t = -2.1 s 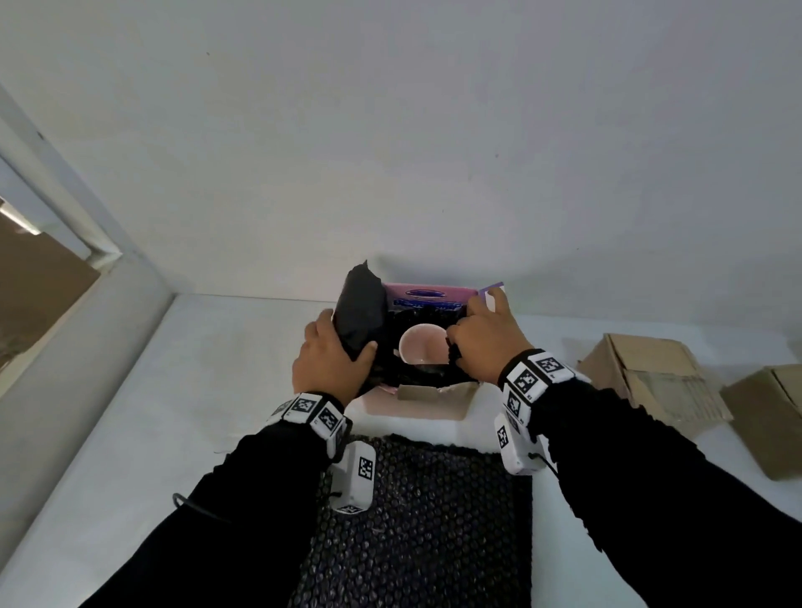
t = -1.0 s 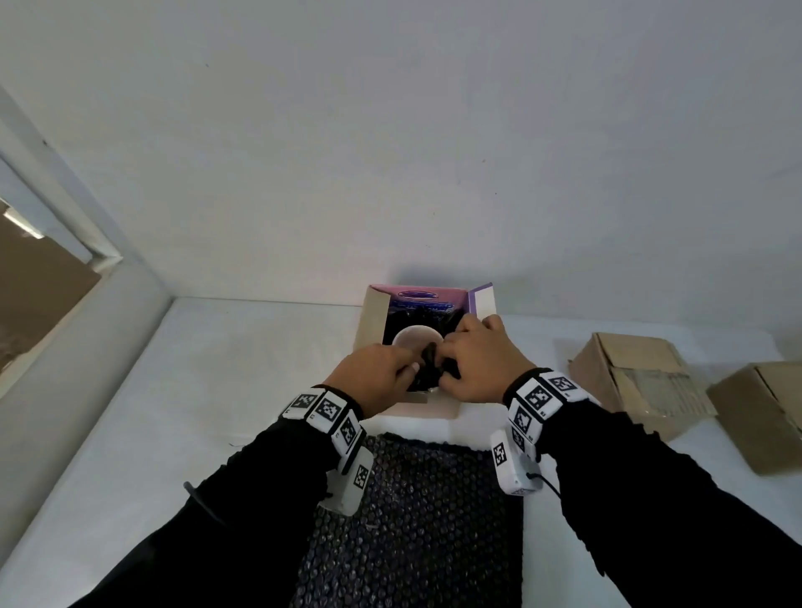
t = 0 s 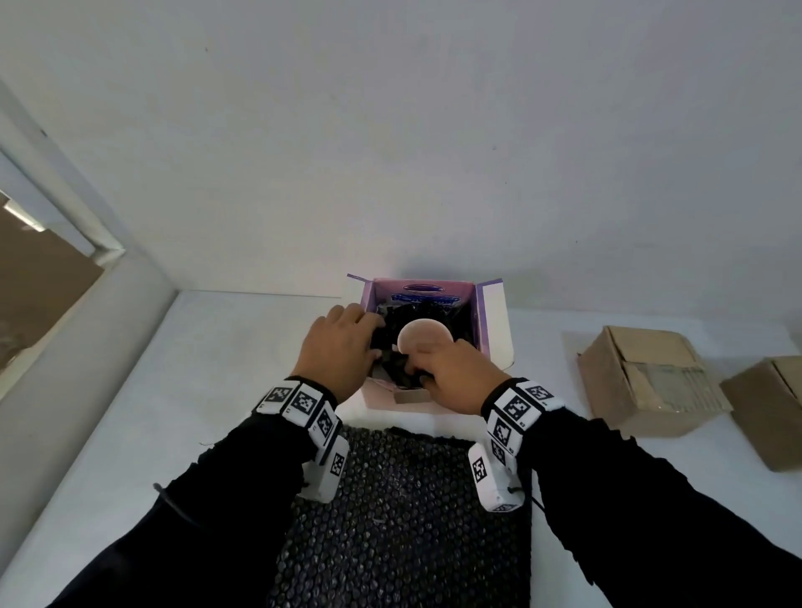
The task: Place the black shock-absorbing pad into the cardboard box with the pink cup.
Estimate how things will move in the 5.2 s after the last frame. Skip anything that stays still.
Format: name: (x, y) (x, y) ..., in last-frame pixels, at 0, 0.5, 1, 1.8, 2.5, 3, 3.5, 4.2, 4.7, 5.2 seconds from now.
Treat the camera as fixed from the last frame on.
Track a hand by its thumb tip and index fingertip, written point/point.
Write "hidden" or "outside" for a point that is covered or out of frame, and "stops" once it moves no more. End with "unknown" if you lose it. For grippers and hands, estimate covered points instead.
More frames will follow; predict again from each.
black bubble-wrap pad: (395, 359) (396, 342) (395, 323) (390, 334) (389, 343) (389, 343) (389, 343) (389, 343) hidden hidden
black bubble-wrap pad: (407, 524) (407, 524) (407, 524) (407, 524) (407, 524) (440, 529) (463, 451) (444, 387) (416, 337) (388, 301)
left hand: (378, 355)/(379, 330) (433, 383)/(414, 393) (423, 353)/(400, 362) (409, 375)/(401, 383) (404, 519)/(400, 465) (406, 508)/(411, 458) (483, 484)/(445, 405) (433, 431)/(422, 398) (396, 390)/(369, 361) (348, 333)/(349, 327)
right hand: (424, 375)/(404, 367) (460, 355)/(477, 370) (463, 337)/(464, 337) (462, 355)/(461, 356) (471, 498)/(468, 478) (461, 473)/(466, 472) (526, 405)/(511, 401) (495, 467)/(478, 398) (431, 375)/(425, 332) (422, 289)/(404, 291)

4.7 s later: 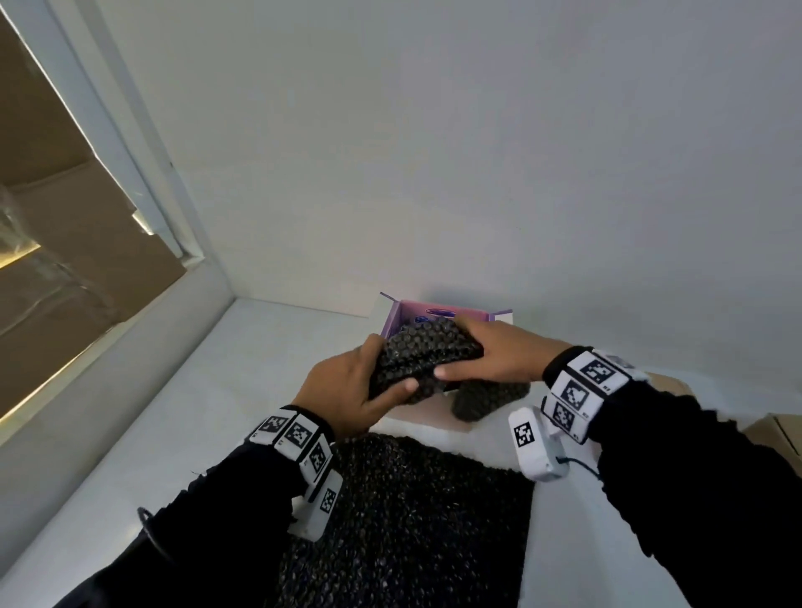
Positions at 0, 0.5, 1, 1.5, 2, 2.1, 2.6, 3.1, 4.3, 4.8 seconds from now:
black bubble-wrap pad: (432, 357) (410, 323) (410, 335) (410, 332) (407, 338) (407, 338) (404, 348) (404, 348) (403, 350) (403, 343)
left hand: (406, 378)/(387, 356) (373, 336)/(374, 333) (382, 372)/(398, 349) (389, 338)/(394, 324) (395, 370)/(379, 385) (398, 373)/(387, 378) (396, 373)/(400, 376) (393, 359)/(385, 366) (399, 398)/(385, 390) (403, 395)/(392, 388)
right hand: (435, 368)/(436, 338) (440, 308)/(424, 308) (420, 356)/(408, 352) (432, 321)/(418, 318) (430, 320)/(410, 312) (425, 320)/(405, 312) (422, 326)/(400, 318) (424, 347)/(408, 348) (422, 350)/(408, 339) (433, 353)/(427, 350)

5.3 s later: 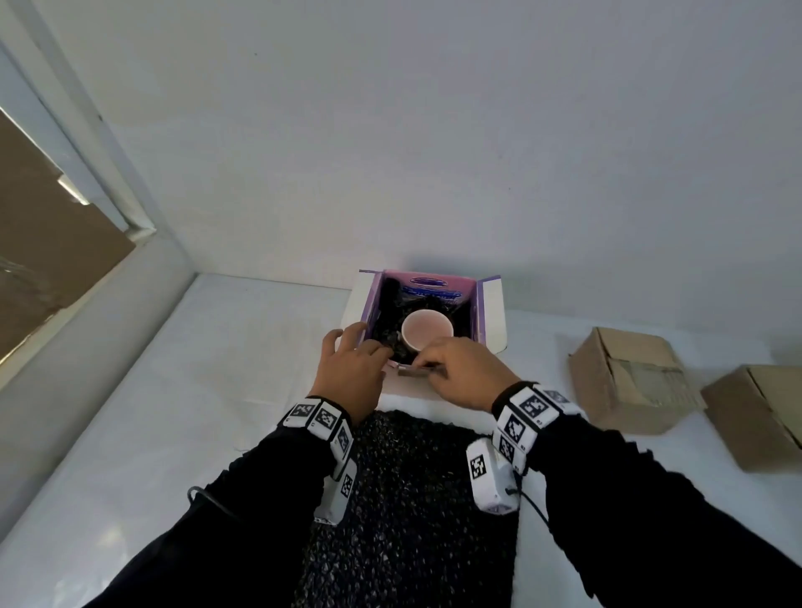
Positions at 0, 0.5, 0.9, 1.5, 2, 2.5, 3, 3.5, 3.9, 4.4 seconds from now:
black bubble-wrap pad: (411, 511) (411, 511) (409, 553) (408, 449) (440, 258) (427, 281) (432, 284) (430, 298) (428, 305) (425, 307)
left hand: (376, 384)/(384, 365) (386, 470)/(384, 427) (398, 505)/(385, 426) (377, 391)/(374, 373) (368, 198)/(375, 164) (409, 324)/(390, 304) (390, 313)/(403, 297) (409, 340)/(413, 323) (408, 346)/(399, 351) (394, 362)/(386, 352)
right hand: (428, 372)/(412, 376) (437, 463)/(434, 413) (451, 509)/(453, 467) (452, 391)/(447, 374) (539, 189)/(526, 162) (471, 313)/(462, 292) (441, 345)/(437, 337) (426, 371)/(433, 362) (413, 386)/(433, 362) (402, 378)/(438, 365)

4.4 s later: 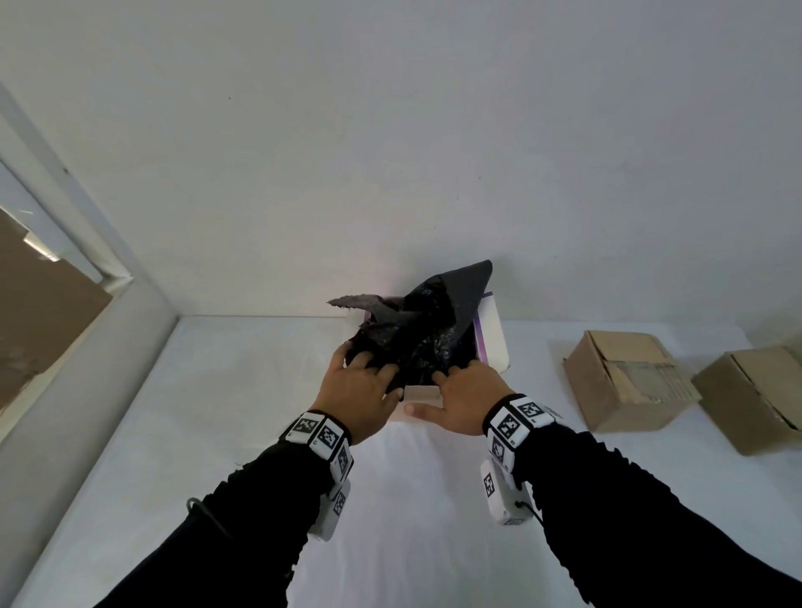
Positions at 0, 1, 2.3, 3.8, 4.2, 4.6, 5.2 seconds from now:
black bubble-wrap pad: (420, 328) (416, 332) (402, 331) (415, 352) (415, 352) (415, 352) (410, 366)
left hand: (398, 390)/(388, 380) (395, 346)/(393, 343) (387, 344)/(376, 337) (383, 400)/(379, 395) (402, 409)/(417, 386) (405, 434)/(435, 415) (392, 406)/(386, 407)
right hand: (409, 407)/(441, 387) (442, 354)/(447, 346) (418, 331)/(406, 314) (435, 407)/(439, 392) (455, 394)/(464, 373) (464, 392)/(458, 376) (446, 389)/(453, 375)

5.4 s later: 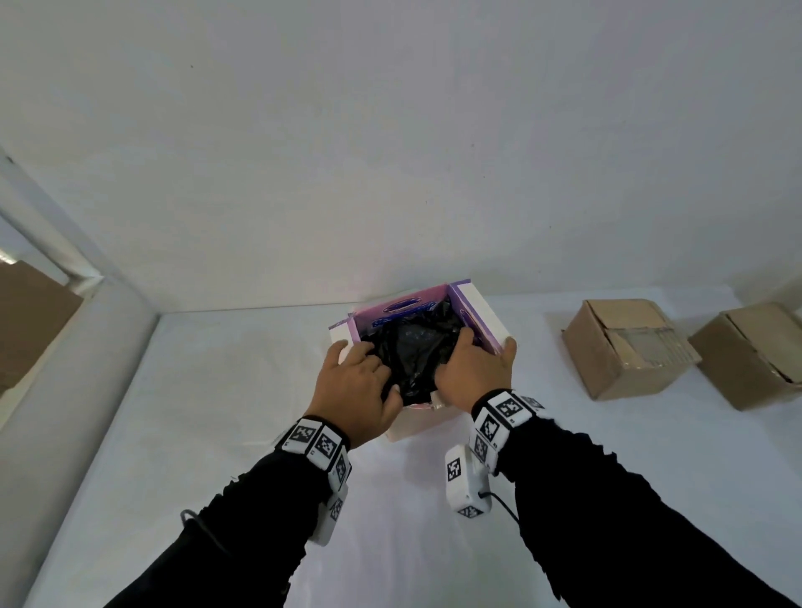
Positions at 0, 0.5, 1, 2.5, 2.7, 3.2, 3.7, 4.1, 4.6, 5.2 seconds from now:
black bubble-wrap pad: (415, 350) (412, 348) (410, 344) (397, 363) (398, 359) (396, 357) (417, 364) stops
left hand: (394, 387)/(379, 391) (365, 369)/(371, 361) (394, 373)/(371, 359) (362, 411)/(360, 405) (363, 408)/(357, 410) (369, 400)/(371, 383) (369, 422)/(400, 406) (384, 408)/(397, 403) (374, 439)/(402, 424) (368, 389)/(380, 372)
right hand: (449, 366)/(466, 335) (457, 368)/(452, 365) (424, 363)/(440, 326) (393, 372)/(371, 354) (394, 374)/(375, 359) (410, 363)/(405, 354) (439, 406)/(431, 406) (467, 420)/(459, 406) (478, 415)/(471, 396) (457, 377)/(470, 357)

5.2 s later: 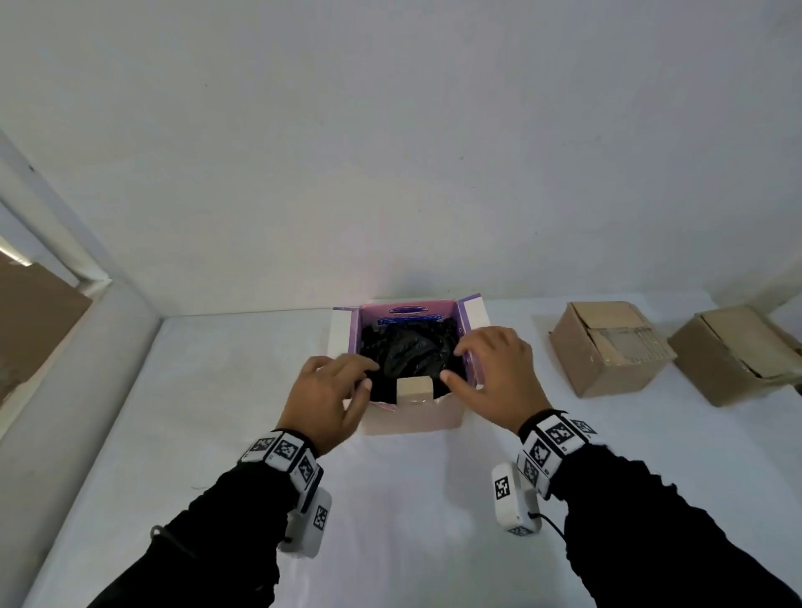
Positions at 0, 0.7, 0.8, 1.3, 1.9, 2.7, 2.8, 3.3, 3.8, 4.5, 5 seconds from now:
cardboard box with pink-purple lining: (410, 367) (414, 365) (413, 365) (409, 377) (424, 385) (444, 395) (447, 395) (447, 397) (445, 396) (442, 394) (440, 392)
left hand: (365, 381)/(376, 366) (379, 368)/(362, 328) (378, 368)/(363, 325) (369, 389)/(363, 337) (381, 387)/(372, 347) (379, 381)/(383, 409) (375, 386)/(383, 418) (399, 412)/(391, 419) (397, 419)/(390, 427) (397, 426)/(400, 418) (397, 427)/(401, 418)
right hand: (448, 370)/(460, 353) (452, 331)/(456, 308) (448, 321)/(455, 301) (445, 323)/(439, 316) (463, 319)/(470, 322) (517, 361)/(486, 338) (524, 368)/(491, 344) (511, 403)/(508, 396) (513, 406)/(508, 401) (461, 442)/(469, 427) (455, 442)/(461, 434)

